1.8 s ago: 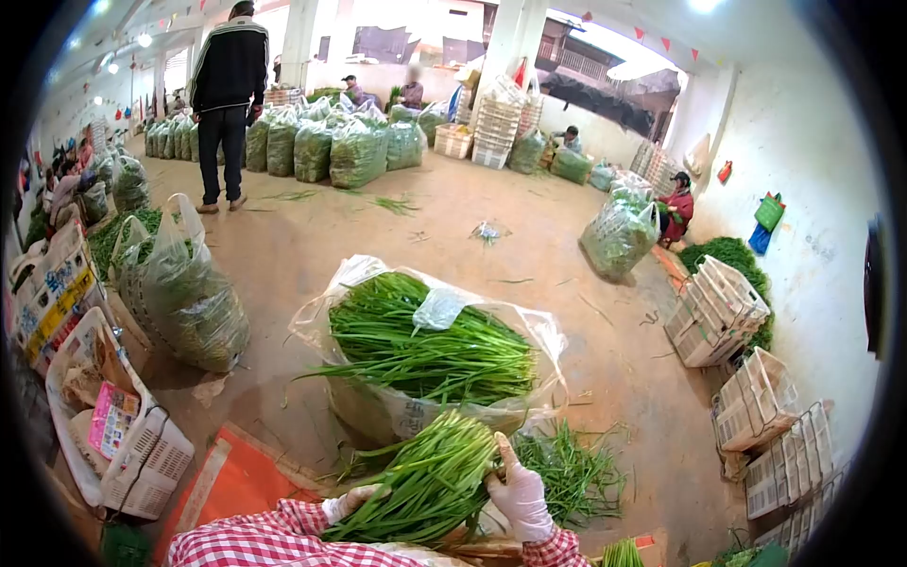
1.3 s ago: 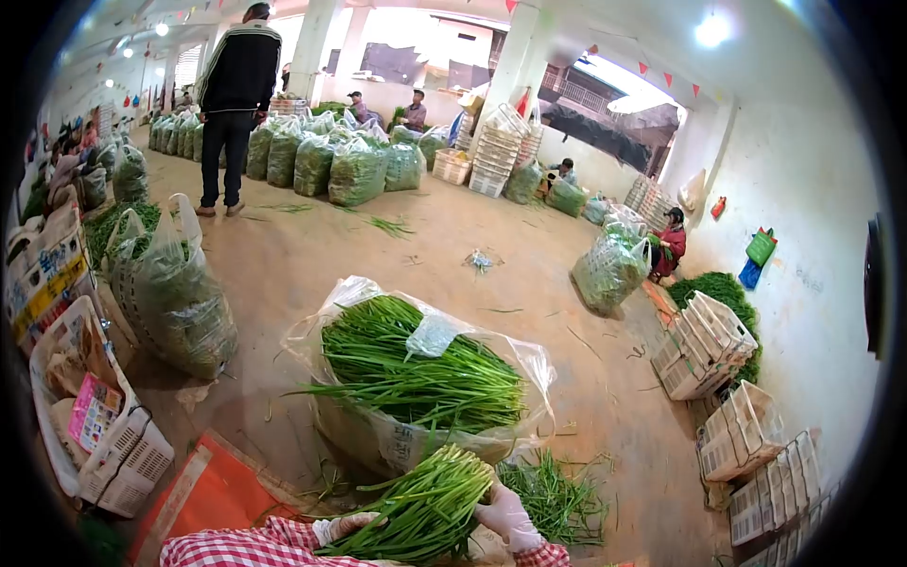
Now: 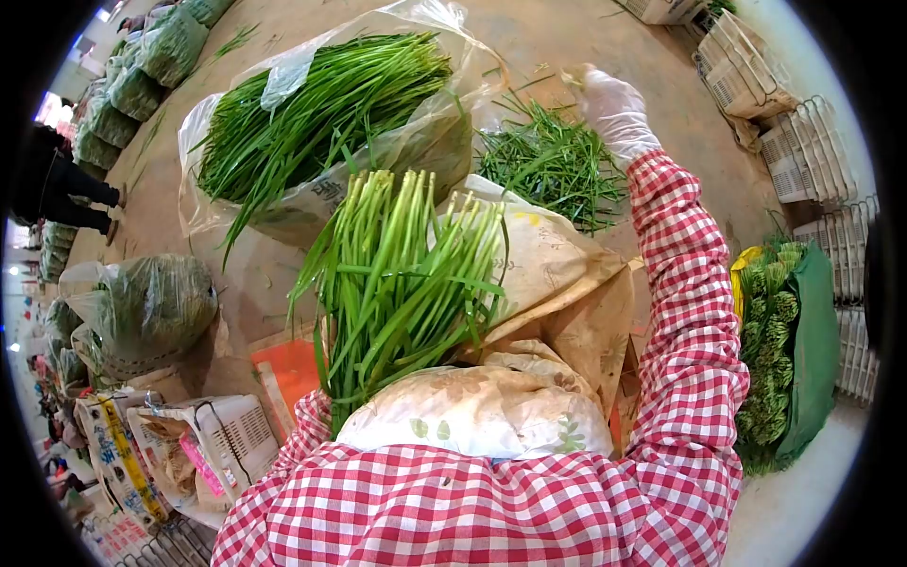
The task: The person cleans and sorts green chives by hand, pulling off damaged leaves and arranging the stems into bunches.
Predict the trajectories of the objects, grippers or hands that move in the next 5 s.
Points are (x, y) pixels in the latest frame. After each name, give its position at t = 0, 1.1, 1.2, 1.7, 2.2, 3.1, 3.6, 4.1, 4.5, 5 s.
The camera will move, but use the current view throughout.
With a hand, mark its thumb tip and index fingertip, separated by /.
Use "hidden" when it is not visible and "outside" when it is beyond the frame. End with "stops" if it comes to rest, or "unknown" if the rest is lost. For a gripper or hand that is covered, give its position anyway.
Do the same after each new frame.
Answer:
bunch of green chives: (397, 291) (398, 280) (396, 278) (402, 274) (401, 292) (386, 269) (390, 282) hidden hidden hidden
left hand: (306, 379)/(330, 365) (298, 383)/(321, 372) (298, 381)/(321, 371) (364, 329)/(390, 324) (378, 324)/(400, 318) (353, 326)/(378, 312) unknown
right hand: (569, 87)/(573, 78) (439, 208)/(441, 197) (450, 198)/(452, 187) (497, 112)/(494, 96) (429, 241)/(398, 217) (384, 313)/(393, 304) (381, 266)/(413, 273) (482, 184)/(475, 231) (496, 182)/(507, 156) (476, 211)/(483, 170)

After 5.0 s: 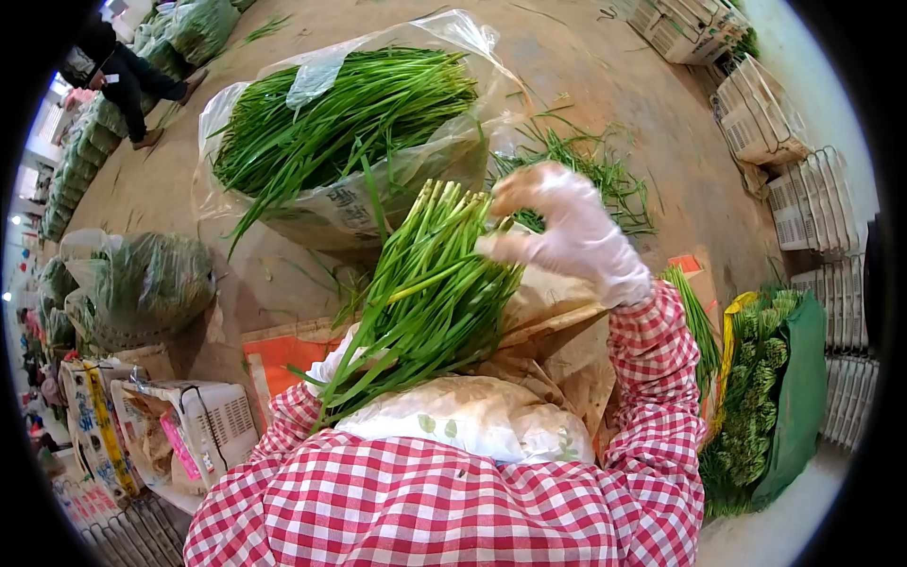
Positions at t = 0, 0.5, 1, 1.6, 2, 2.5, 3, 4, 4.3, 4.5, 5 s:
bunch of green chives: hidden (428, 300) (434, 312) (422, 291) (403, 298) (410, 298) (396, 308) (401, 298) (388, 294) (385, 295) (405, 295)
right hand: (489, 241)/(499, 202) (490, 211)/(482, 222) (436, 266)/(446, 226) (497, 162)/(518, 133) (426, 258)/(452, 172) (508, 141)/(513, 143) (389, 268)/(431, 145) (591, 85)/(589, 70) (484, 269)/(491, 262) (455, 299)/(463, 282) (594, 136)/(592, 116)

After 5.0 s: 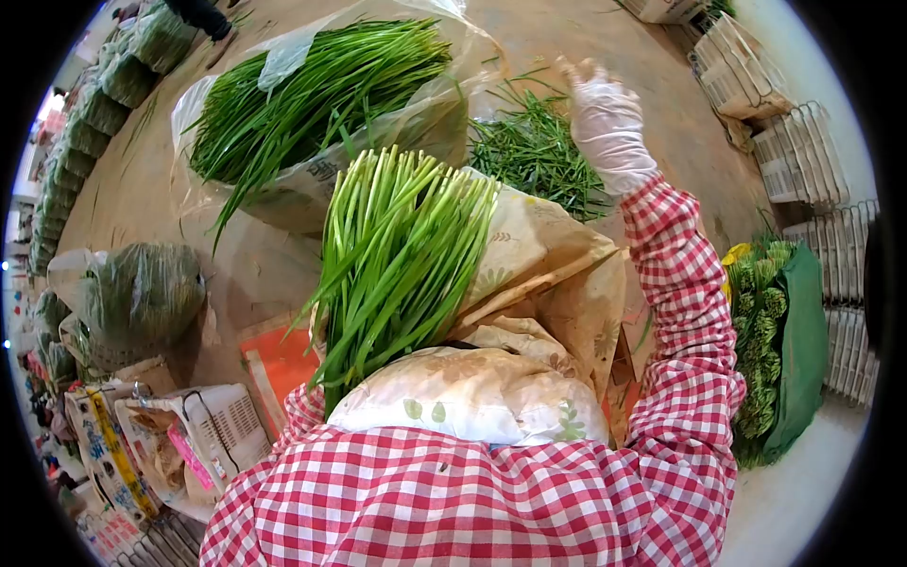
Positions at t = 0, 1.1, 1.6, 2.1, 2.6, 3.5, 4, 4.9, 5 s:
bunch of green chives: (397, 262) hidden (445, 205) (434, 241) (411, 242) (407, 240) (428, 242) stops
right hand: (576, 84)/(572, 64) (526, 150)/(528, 171) (453, 189)/(391, 186) (438, 197)/(395, 189) (553, 112)/(530, 113) (493, 145)/(475, 129) (538, 93)/(521, 90) (553, 63)/(550, 49) (478, 164)/(495, 114)

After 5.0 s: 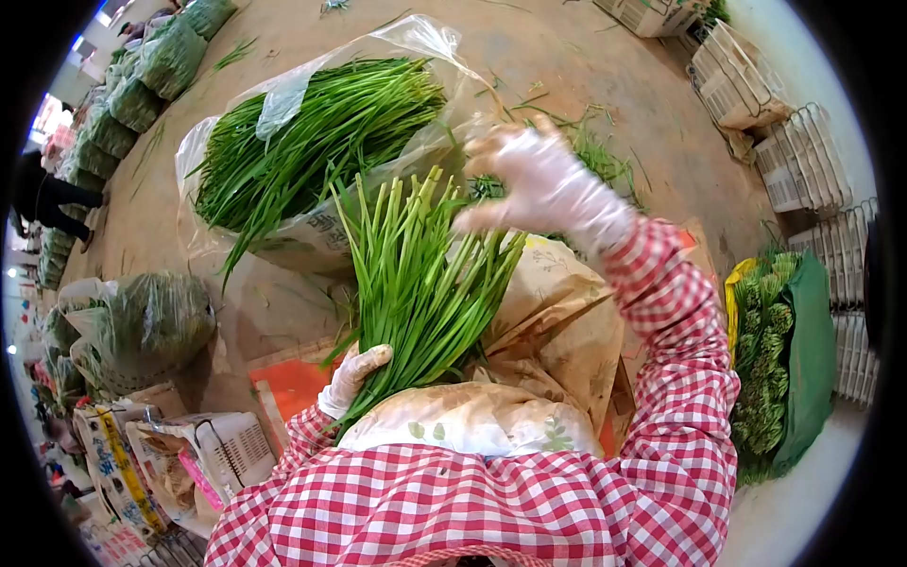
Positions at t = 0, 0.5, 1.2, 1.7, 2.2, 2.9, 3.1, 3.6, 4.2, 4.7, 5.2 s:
bunch of green chives: (418, 291) (427, 297) (404, 298) (398, 297) (401, 294) (400, 313) (391, 312) (378, 316) (399, 318) (408, 303) (407, 305)
left hand: (384, 351)/(402, 336) (384, 372)/(401, 341) (363, 365)/(376, 350) (358, 355)/(375, 348) (357, 361)/(371, 355) (341, 337)/(374, 322) (336, 339)/(366, 328) (331, 343)/(362, 330) (337, 343)/(367, 329) (354, 353)/(379, 339) (361, 369)/(381, 345)
right hand: (463, 226)/(482, 168) (460, 238)/(472, 229) (586, 135)/(596, 112) (472, 251)/(471, 242) (477, 278)/(487, 245) (490, 172)/(494, 170) (560, 131)/(557, 114) (403, 306)/(450, 228) (526, 232)/(508, 218) (589, 119)/(587, 101) (541, 149)/(537, 173)

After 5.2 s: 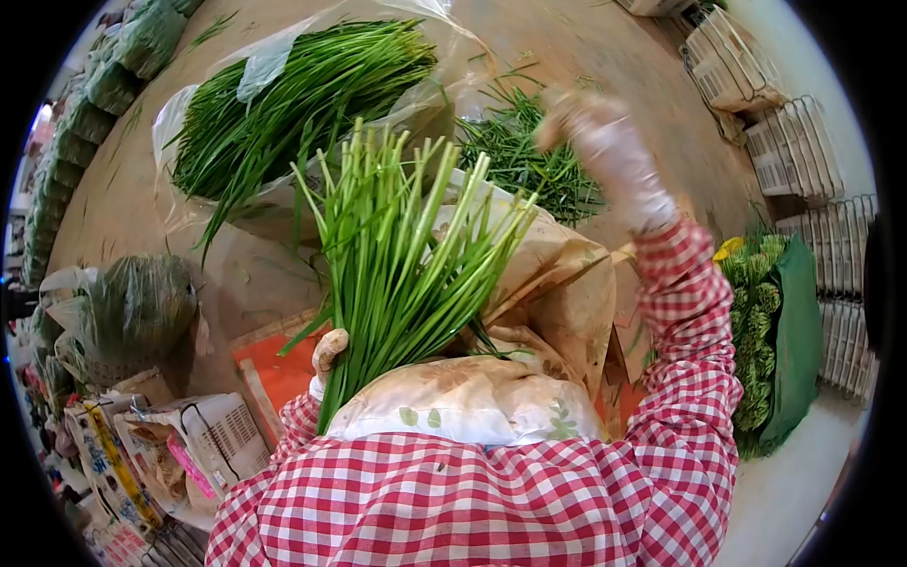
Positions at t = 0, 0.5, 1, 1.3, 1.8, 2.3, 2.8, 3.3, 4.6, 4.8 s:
bunch of green chives: (397, 269) (405, 266) (430, 260) (426, 261) (425, 268) (428, 269) (442, 262) (419, 267) (421, 274) (399, 299)
left hand: (350, 339)/(370, 314) (363, 344)/(371, 302) (400, 358)/(406, 293) (404, 343)/(408, 293) (384, 342)/(402, 307) (390, 342)/(401, 310) (395, 347)/(410, 314) (392, 336)/(400, 311) (336, 286)/(392, 282) (317, 286)/(374, 275)
right hand: (548, 102)/(542, 128) (446, 233)/(455, 180) (578, 84)/(581, 80) (487, 158)/(483, 105) (455, 203)/(459, 185) (568, 84)/(568, 84) (472, 215)/(443, 168) (466, 246)/(468, 212) outside (319, 150)/(320, 175)

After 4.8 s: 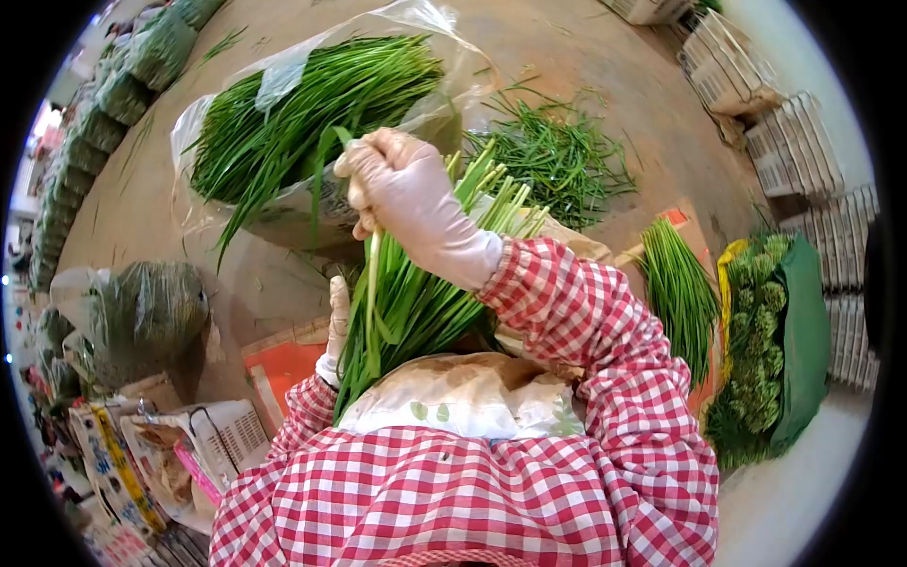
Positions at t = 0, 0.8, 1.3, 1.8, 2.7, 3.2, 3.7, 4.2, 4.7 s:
bunch of green chives: (411, 295) (405, 280) (427, 260) (428, 264) (425, 235) (544, 151) (497, 211) (450, 231) (467, 232)
left hand: (333, 281)/(387, 273) (302, 283)/(391, 264) (401, 341)/(409, 306) (384, 341)/(400, 303) (419, 300)/(409, 250) (532, 355)/(579, 252) (354, 215)/(426, 159) (365, 147)/(403, 130) (401, 150)/(457, 87)
right hand: (342, 147)/(342, 170) (406, 146)/(414, 145) (467, 69)/(475, 77) (492, 77)/(488, 107) (413, 305)/(406, 268) (582, 123)/(485, 130) (545, 226)/(489, 252) (507, 174)/(474, 177) (516, 185)/(527, 201)

